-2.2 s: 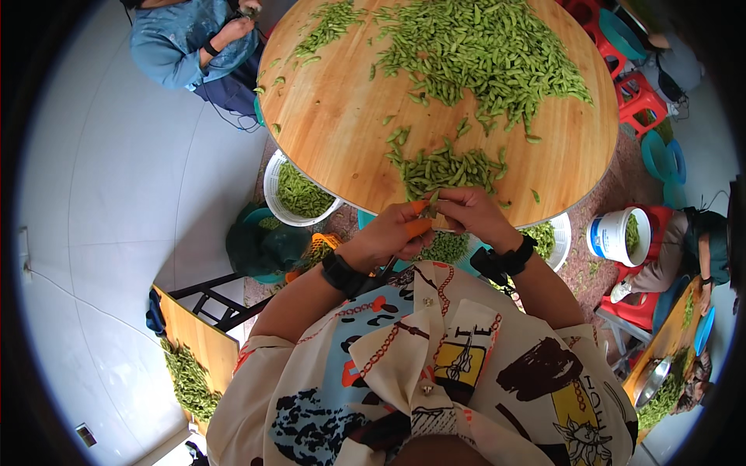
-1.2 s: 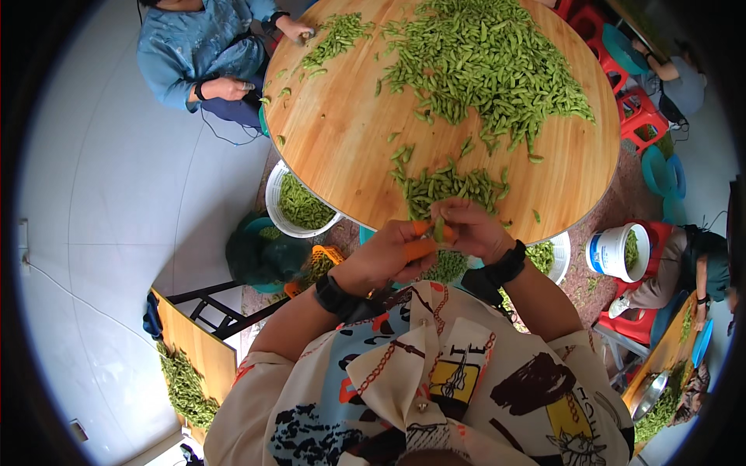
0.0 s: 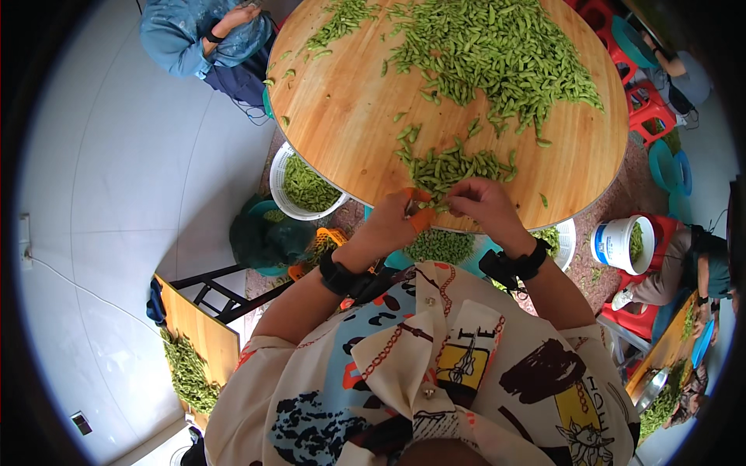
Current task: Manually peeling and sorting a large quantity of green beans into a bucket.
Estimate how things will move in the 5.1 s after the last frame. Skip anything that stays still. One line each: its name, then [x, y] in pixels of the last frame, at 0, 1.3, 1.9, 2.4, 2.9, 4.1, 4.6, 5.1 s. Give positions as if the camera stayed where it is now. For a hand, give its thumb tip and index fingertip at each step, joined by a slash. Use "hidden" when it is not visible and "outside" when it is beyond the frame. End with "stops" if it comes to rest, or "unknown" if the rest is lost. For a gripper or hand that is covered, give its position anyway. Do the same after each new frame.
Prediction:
green bean pod: [438, 204] [449, 192] [446, 189] hidden hidden hidden hidden hidden
small metal cutting tool: [411, 207] [416, 194] [421, 189] hidden hidden [440, 193] stops
left hand: [431, 210]/[430, 209] [430, 195]/[435, 194] [442, 197]/[441, 199] [422, 246]/[419, 246] [423, 219]/[424, 231] [445, 199]/[450, 207] [445, 204]/[450, 203] [444, 206]/[450, 204]
right hand: [452, 201]/[449, 199] [465, 184]/[464, 185] [451, 187]/[450, 188] [550, 243]/[552, 242] [477, 183]/[475, 175] [459, 194]/[452, 178] [453, 184]/[449, 175] [458, 171]/[451, 177]

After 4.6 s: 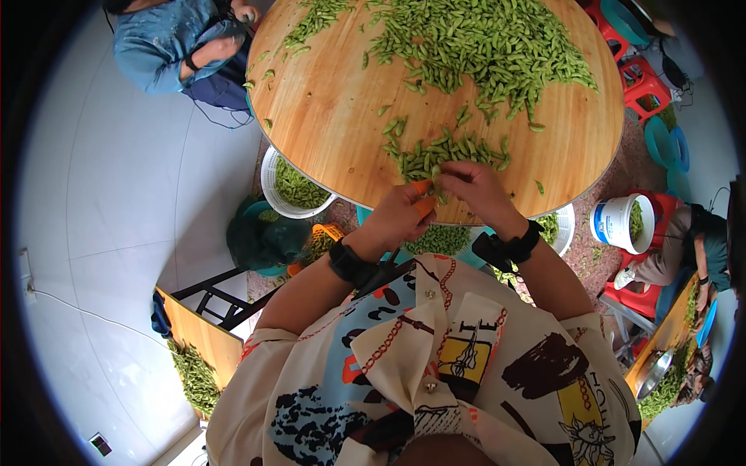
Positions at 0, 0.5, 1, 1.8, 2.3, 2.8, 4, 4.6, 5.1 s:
green bean pod: [437, 181] [441, 182] [438, 184] [442, 187] [436, 184] [434, 184] [437, 199] [441, 203] [432, 190]
small metal cutting tool: [429, 192] [429, 194] [427, 196] [430, 200] [422, 193] [414, 186] [425, 199] [427, 200] [421, 199]
left hand: [435, 202]/[441, 200] [434, 204]/[441, 202] [433, 207]/[438, 207] [434, 209]/[443, 205] [432, 209]/[439, 210] [424, 192]/[431, 194] [436, 210]/[439, 210] [435, 212]/[439, 216] [433, 207]/[433, 215]
right hand: [442, 180]/[438, 170] [447, 167]/[440, 173] [442, 173]/[434, 178] [447, 176]/[438, 178] [439, 181]/[433, 182] [445, 189]/[441, 179] [435, 185]/[431, 181] [438, 186]/[430, 187] [431, 197]/[432, 189]

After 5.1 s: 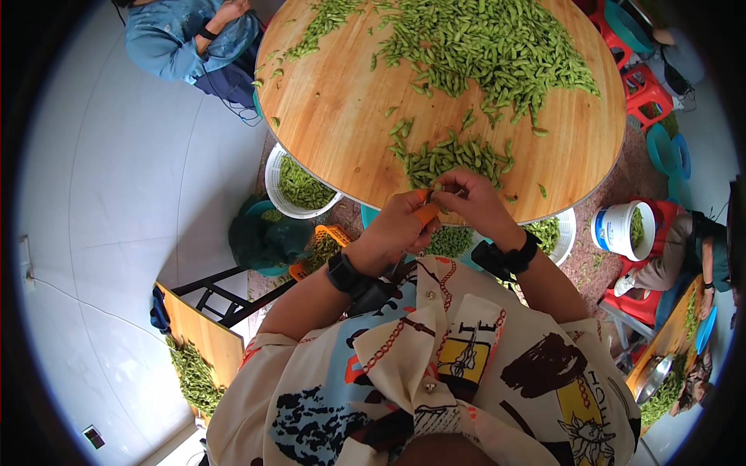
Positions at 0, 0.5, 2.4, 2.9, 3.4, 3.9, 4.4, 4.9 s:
green bean pod: [437, 190] [443, 186] [447, 198] [445, 200] [435, 214] [433, 218] [431, 222] [441, 198]
small metal cutting tool: [427, 198] [412, 193] [421, 195] [410, 191] [412, 209] [410, 212] [407, 214] [409, 196]
left hand: [438, 206]/[438, 214] [432, 194]/[433, 202] [435, 199]/[438, 198] [427, 192]/[430, 197] [431, 217]/[429, 222] [424, 248]/[415, 257] [426, 221]/[422, 230] [429, 201]/[433, 206]
right hand: [437, 196]/[437, 189] [443, 201]/[441, 185] [452, 201]/[447, 203] [436, 209]/[437, 202] [437, 225]/[441, 223] [424, 252]/[433, 260] [442, 227]/[439, 231] [441, 204]/[436, 199]

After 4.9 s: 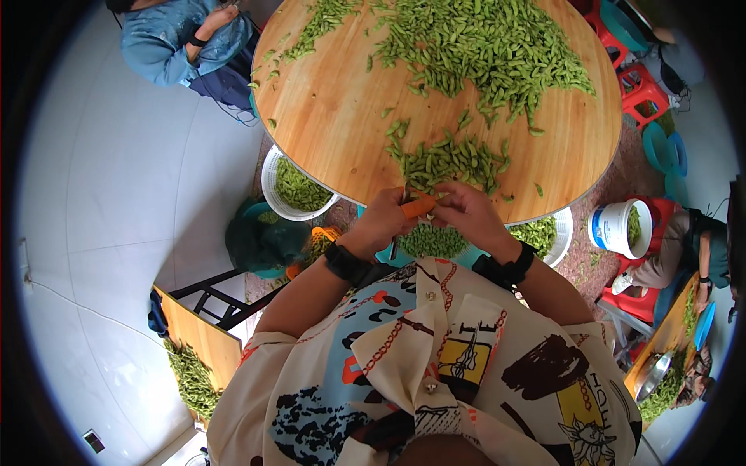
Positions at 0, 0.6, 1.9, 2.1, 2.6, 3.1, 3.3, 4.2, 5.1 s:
green bean pod: [438, 198] [434, 207] [442, 192] [444, 191] [438, 198] [446, 198] hidden hidden [462, 228]
left hand: [426, 201]/[430, 207] [415, 200]/[424, 198] [426, 193]/[434, 194] [432, 198]/[439, 198] [430, 199]/[430, 208] [434, 204]/[440, 201] [429, 199]/[438, 199] [432, 206]/[438, 201] [421, 222]/[420, 219]
right hand: [438, 204]/[433, 199] [441, 196]/[439, 209] [452, 190]/[452, 204] [457, 189]/[457, 203] [446, 202]/[444, 216] [444, 212]/[445, 228] [439, 212]/[443, 229] [442, 214]/[447, 230] [471, 233]/[475, 246]

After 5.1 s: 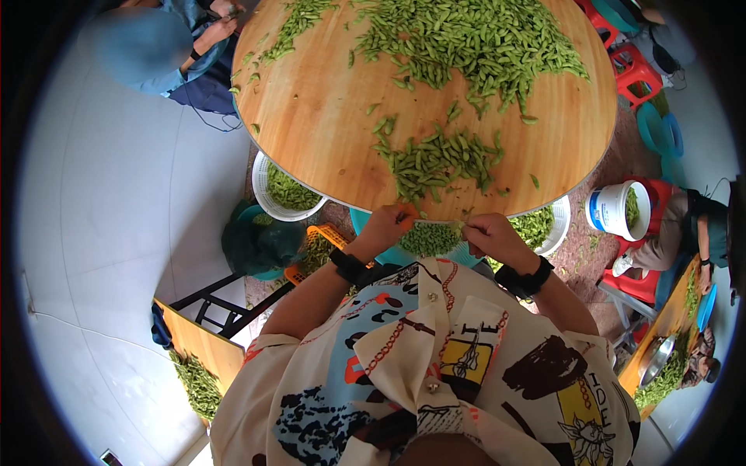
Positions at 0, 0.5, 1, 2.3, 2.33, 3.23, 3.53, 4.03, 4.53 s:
green bean pod: hidden hidden hidden [434, 185] [434, 185] [440, 210] [447, 226] [423, 211] [421, 203]
left hand: [415, 220]/[413, 216] [427, 220]/[423, 212] [427, 221]/[423, 217] [432, 213]/[439, 208] [431, 214]/[439, 208] [434, 238]/[446, 226] [434, 245]/[450, 238] [418, 233]/[428, 228] [426, 215]/[415, 225]
right hand: [466, 230]/[471, 243] [552, 225]/[551, 238] [504, 207]/[509, 220] [440, 198]/[434, 179] [440, 198]/[434, 179] [444, 195]/[436, 194] [445, 202]/[438, 208] [431, 209]/[427, 204] [431, 204]/[425, 201]

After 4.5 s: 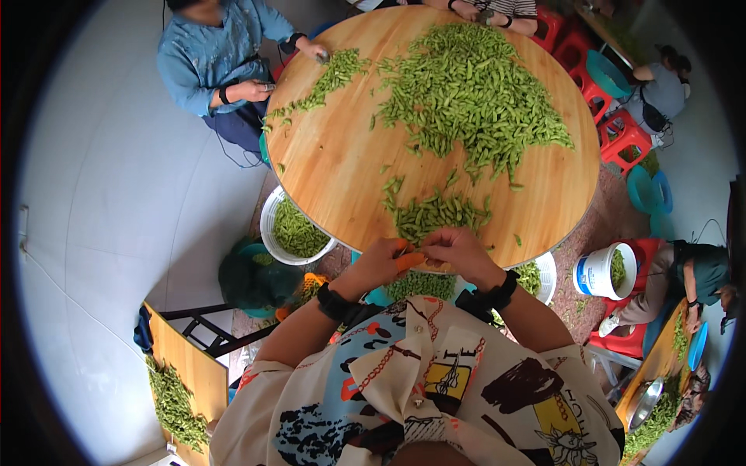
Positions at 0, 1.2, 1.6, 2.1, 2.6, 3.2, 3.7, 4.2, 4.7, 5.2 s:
green bean pod: [418, 248] hidden [427, 250] [423, 250] [427, 243] [424, 225] [429, 225] [430, 231] [436, 238] hidden
small metal cutting tool: hidden hidden hidden [397, 242] [401, 239] [401, 217] [410, 222] [411, 226] [411, 235] hidden
left hand: [422, 257]/[411, 267] [406, 284]/[403, 282] [417, 256]/[420, 261] [416, 249]/[418, 251] [419, 243]/[420, 247] [417, 219]/[419, 225] [422, 220]/[423, 222] [425, 223]/[424, 225] [430, 237]/[430, 238] [402, 287]/[404, 281]
right hand: [426, 250]/[422, 247] [431, 263]/[431, 259] [434, 256]/[432, 257] [425, 259]/[425, 264] [431, 249]/[433, 251] [426, 222]/[426, 226] [433, 216]/[432, 221] [432, 223]/[431, 228] [441, 240]/[443, 245] [523, 280]/[532, 277]

